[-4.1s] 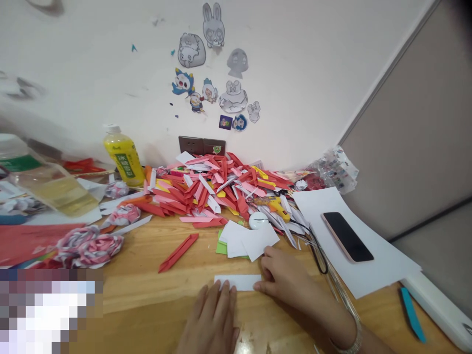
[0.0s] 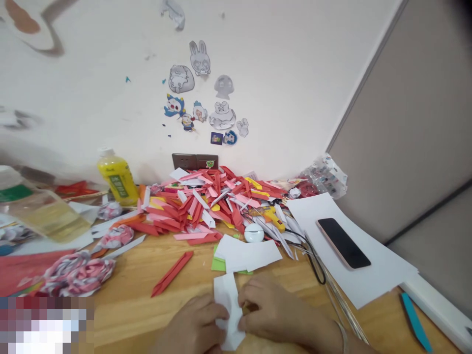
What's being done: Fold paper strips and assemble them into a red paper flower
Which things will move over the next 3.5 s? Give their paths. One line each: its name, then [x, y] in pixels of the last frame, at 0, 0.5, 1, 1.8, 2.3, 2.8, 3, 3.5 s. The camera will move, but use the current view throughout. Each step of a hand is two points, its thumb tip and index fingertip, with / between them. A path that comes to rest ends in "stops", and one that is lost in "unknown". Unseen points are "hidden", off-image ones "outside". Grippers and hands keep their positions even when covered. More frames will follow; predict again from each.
right hand: [239, 329]/[242, 315] [240, 340]/[242, 332] [236, 338]/[238, 331] [234, 335]/[236, 329] [233, 332]/[235, 327] [234, 323]/[235, 322] outside outside

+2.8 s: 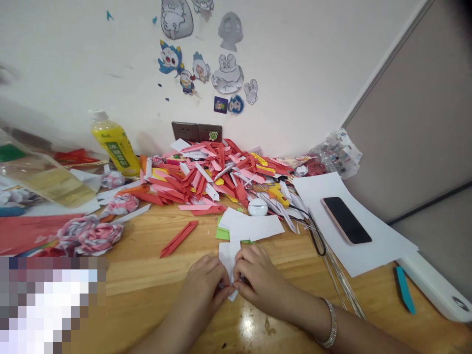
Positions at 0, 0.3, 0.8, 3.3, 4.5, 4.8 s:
right hand: [235, 282]/[237, 281] [237, 308]/[237, 308] [243, 307]/[231, 308] [244, 293]/[242, 288] [244, 266]/[244, 262] [239, 272]/[233, 259]

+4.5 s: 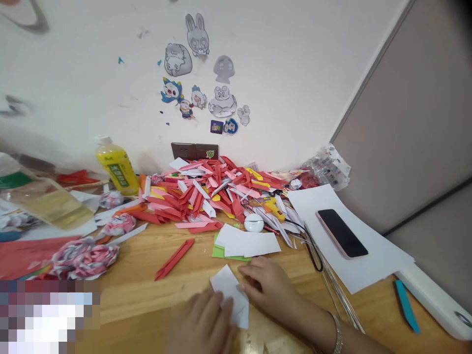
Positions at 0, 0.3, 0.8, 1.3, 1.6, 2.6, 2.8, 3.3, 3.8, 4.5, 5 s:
white paper slip: [232, 295] [231, 297] [232, 305] [233, 306] [233, 308] [234, 311] stops
right hand: [241, 286]/[242, 282] [237, 293]/[231, 279] [238, 290]/[226, 274] [239, 290]/[226, 279] [239, 290]/[227, 282] [240, 290]/[229, 279] [239, 291]/[230, 281] [239, 289]/[233, 285] [241, 290]/[232, 282] [240, 291]/[234, 284] [241, 311]/[232, 292]

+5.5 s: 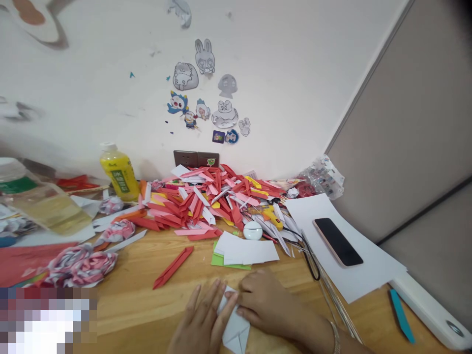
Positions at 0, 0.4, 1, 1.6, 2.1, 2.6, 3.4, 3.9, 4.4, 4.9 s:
white paper slip: [236, 325] [229, 321] [227, 308] [228, 306] [228, 307] [228, 313] [229, 312] [229, 310] [233, 312] [236, 303]
left hand: [228, 336]/[238, 294] [212, 302]/[220, 294] [210, 293]/[210, 304] [210, 295]/[219, 297] [213, 297]/[224, 297] [218, 304]/[225, 306] [211, 315]/[218, 307] [204, 313]/[211, 312] [213, 328]/[222, 316] [230, 338]/[241, 321]
right hand: [237, 311]/[236, 303] [240, 303]/[237, 296] [237, 317]/[239, 300] [241, 292]/[238, 293] [241, 292]/[234, 291] [239, 300]/[227, 301] [242, 298]/[227, 299] [251, 296]/[236, 293] [246, 317]/[236, 293] [240, 342]/[233, 278]

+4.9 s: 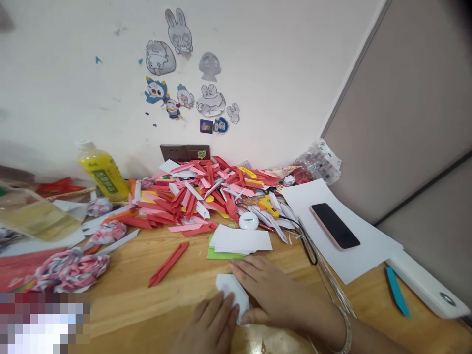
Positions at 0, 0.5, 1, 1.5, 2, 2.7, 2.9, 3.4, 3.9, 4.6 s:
white paper slip: [233, 294] [230, 296] [227, 292] [225, 295] [226, 295] [230, 292] [230, 291] [229, 294] [224, 297] [222, 298]
left hand: [228, 328]/[239, 311] [211, 290]/[217, 279] [208, 291]/[218, 289] [205, 290]/[220, 290] [205, 295]/[221, 291] [223, 316]/[225, 290] [218, 318]/[222, 292] [213, 299]/[219, 288] [220, 300]/[221, 311] [224, 296]/[228, 294]
right hand: [237, 332]/[229, 270] [238, 317]/[224, 282] [241, 287]/[230, 281] [242, 280]/[227, 285] [240, 286]/[229, 285] [247, 284]/[234, 284] [250, 282]/[239, 284] [236, 296]/[237, 287] [234, 302]/[229, 301] [236, 299]/[234, 321]

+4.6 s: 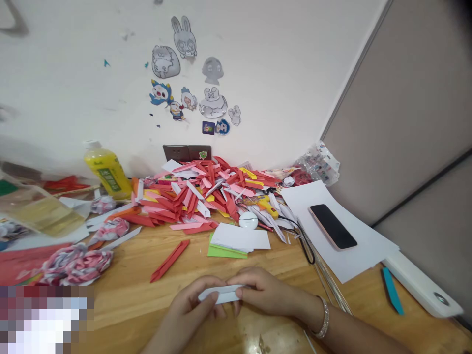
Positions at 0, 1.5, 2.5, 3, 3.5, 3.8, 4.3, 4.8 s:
white paper slip: [222, 294] [226, 291] [233, 293] [230, 308] [233, 311] [232, 304] [251, 248] [263, 211]
left hand: [224, 291]/[228, 290] [221, 293]/[222, 321] [223, 301]/[215, 330] [228, 309]/[218, 330] [228, 310]/[222, 330] [226, 308]/[225, 319] [207, 274]/[210, 262] [213, 282]/[221, 279]
right hand: [235, 295]/[233, 316] [240, 287]/[248, 299] [244, 278]/[250, 301] [236, 305]/[243, 317] [234, 319]/[252, 322] [243, 301]/[264, 304] [272, 238]/[280, 257] [253, 251]/[252, 242]

